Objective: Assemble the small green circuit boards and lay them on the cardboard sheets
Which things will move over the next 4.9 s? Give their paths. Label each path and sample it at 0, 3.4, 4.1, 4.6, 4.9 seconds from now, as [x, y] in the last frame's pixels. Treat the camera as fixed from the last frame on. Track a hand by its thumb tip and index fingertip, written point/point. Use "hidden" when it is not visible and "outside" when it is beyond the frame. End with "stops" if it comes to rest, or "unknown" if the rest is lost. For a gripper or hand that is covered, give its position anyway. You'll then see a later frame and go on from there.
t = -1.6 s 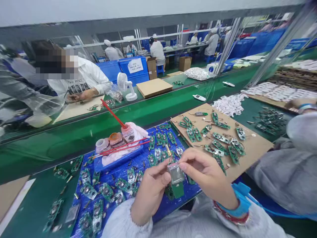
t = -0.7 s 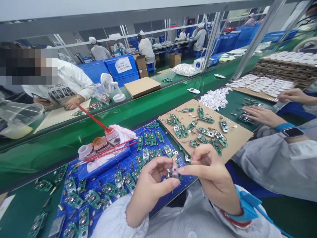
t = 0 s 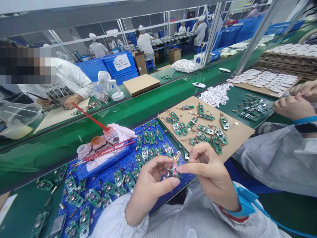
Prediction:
green circuit board with display: [175, 170] [149, 177] [117, 185] [92, 192] [88, 174]
left hand: [179, 178]/[173, 162] [142, 191]/[150, 168] unknown

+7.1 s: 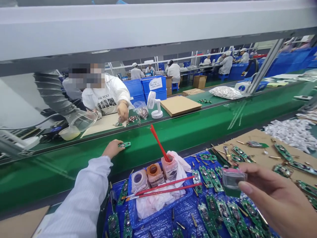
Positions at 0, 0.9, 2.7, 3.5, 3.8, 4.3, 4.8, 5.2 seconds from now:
green circuit board with display: [233, 181] [259, 213] hidden [218, 226] [159, 192] [131, 177] [118, 154] [122, 149]
green circuit board with display: [124, 145] hidden hidden hidden hidden hidden outside [29, 187]
left hand: [125, 145]/[123, 143] [124, 183]/[128, 171] [87, 211]/[111, 194] [91, 198]/[101, 179] [91, 188]/[97, 172] [91, 171]/[93, 169] [94, 157]/[98, 157] [102, 149]/[105, 150]
right hand: [233, 182]/[233, 174] [259, 216]/[253, 199] unknown

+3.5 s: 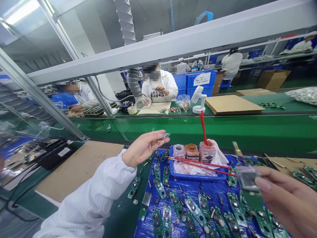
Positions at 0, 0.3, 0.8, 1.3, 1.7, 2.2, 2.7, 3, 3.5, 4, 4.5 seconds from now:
green circuit board with display: [250, 185] [204, 148] [181, 138] [167, 127] [167, 126] [167, 127] [168, 127] [165, 122] [166, 120] [171, 122] [181, 122]
green circuit board with display: [164, 137] [159, 133] [153, 131] [153, 129] [156, 128] [158, 128] [158, 127] [154, 124] [151, 121] [153, 121] [147, 123]
left hand: [162, 136]/[165, 131] [157, 135]/[159, 129] [151, 130]/[153, 129] [151, 125]/[152, 126] [154, 121]/[155, 123] [157, 123]/[159, 124] [157, 123]/[158, 123] [155, 121]/[156, 120] [153, 124]/[153, 117] [157, 122]/[156, 119] [147, 114]/[149, 116]
right hand: [250, 177]/[245, 172] [203, 139]/[201, 145] [181, 131]/[185, 138] [167, 122]/[167, 125] [167, 121]/[167, 123] [167, 123]/[167, 125] [167, 123]/[167, 125] [165, 119]/[165, 121] [169, 121]/[166, 119] [172, 122]/[172, 122] [182, 117]/[182, 122]

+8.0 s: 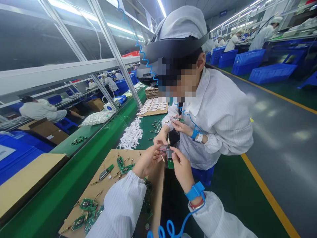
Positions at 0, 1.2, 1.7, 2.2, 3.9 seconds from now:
green circuit board with display: [163, 149] [135, 172] hidden hidden hidden
left hand: [160, 146]/[163, 145] [131, 166]/[139, 161] unknown
right hand: [173, 153]/[169, 148] [154, 138]/[161, 123] [152, 140]/[153, 128] [171, 177]/[165, 173] outside/[111, 228]

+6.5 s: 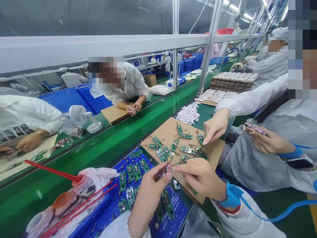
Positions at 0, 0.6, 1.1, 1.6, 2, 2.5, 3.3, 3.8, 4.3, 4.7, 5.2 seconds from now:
green circuit board with display: [168, 169] [137, 122] [133, 119] [136, 119] [137, 121] [135, 123] [143, 123] [160, 133] [160, 134] [156, 126] [161, 132]
green circuit board with display: [179, 129] [179, 129] [179, 129] [179, 129] [179, 129] [179, 129] [179, 129] [179, 129] [176, 123] [177, 134] [182, 146]
left hand: [171, 171]/[169, 158] [135, 115]/[137, 117] [132, 115]/[133, 116] [134, 114]/[135, 115] [135, 116]/[136, 117] [133, 118]/[133, 119] [140, 118]/[141, 119] [157, 125]/[160, 126] [158, 124]/[162, 126] [165, 123]/[159, 118] [175, 136]/[164, 121]
right hand: [184, 168]/[171, 168] [180, 149]/[168, 144] [199, 157]/[191, 156] [199, 156]/[191, 157] [199, 157]/[190, 158] [196, 159]/[187, 161] [197, 148]/[190, 149] [175, 128]/[176, 125] [175, 126]/[176, 127] [181, 134]/[170, 133] [189, 148]/[174, 149]

